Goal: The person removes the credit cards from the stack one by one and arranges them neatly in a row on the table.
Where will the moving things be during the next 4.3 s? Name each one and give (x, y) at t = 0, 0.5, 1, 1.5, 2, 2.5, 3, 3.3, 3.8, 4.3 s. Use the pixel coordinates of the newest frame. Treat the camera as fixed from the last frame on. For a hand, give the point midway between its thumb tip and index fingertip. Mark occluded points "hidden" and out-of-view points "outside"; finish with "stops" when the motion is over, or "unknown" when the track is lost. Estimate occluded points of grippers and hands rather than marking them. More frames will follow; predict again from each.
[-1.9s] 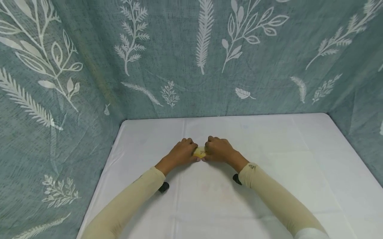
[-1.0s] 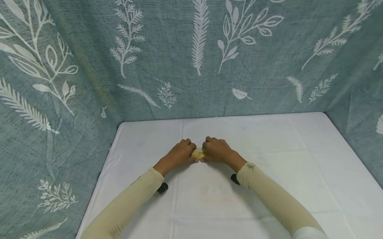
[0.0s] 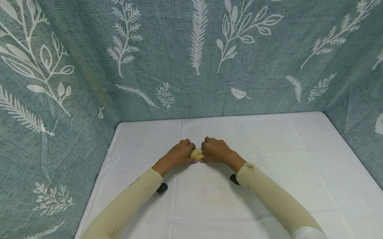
left hand: (189, 154) (189, 154) (189, 153) (189, 150) (189, 152) (187, 153) (186, 155) (186, 156) (183, 158) (181, 159)

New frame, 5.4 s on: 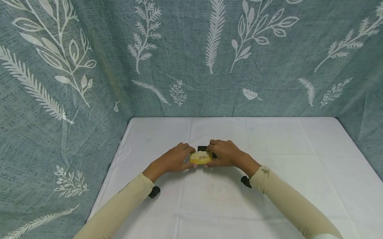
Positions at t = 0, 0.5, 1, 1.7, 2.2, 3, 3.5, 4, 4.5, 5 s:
yellow credit card: (201, 157) (200, 159) (199, 161) (198, 162) (197, 163) (196, 167) (194, 169) (191, 171) stops
left hand: (188, 158) (188, 159) (187, 161) (185, 162) (184, 163) (183, 167) (181, 169) (178, 171) stops
right hand: (199, 158) (199, 160) (198, 162) (197, 163) (196, 164) (196, 166) (194, 169) (191, 171) stops

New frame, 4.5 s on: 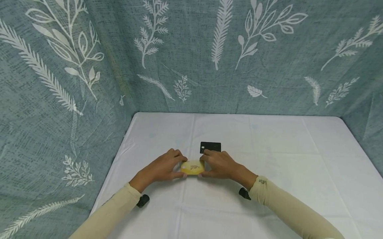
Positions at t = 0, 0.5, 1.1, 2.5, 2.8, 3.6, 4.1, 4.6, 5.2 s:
yellow credit card: (192, 168) (191, 168) (190, 168) (185, 170) (185, 169) (183, 170) stops
left hand: (180, 167) (178, 167) (177, 168) (173, 169) (173, 169) (171, 169) stops
right hand: (192, 167) (191, 167) (189, 168) (186, 169) (185, 169) (183, 169) stops

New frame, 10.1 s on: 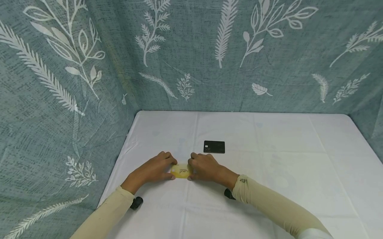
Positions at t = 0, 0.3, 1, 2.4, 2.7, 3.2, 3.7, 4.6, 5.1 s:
left hand: (169, 170) (169, 170) (179, 162) (194, 150) (196, 147) (200, 146) stops
right hand: (182, 170) (182, 171) (190, 165) (209, 150) (210, 147) stops

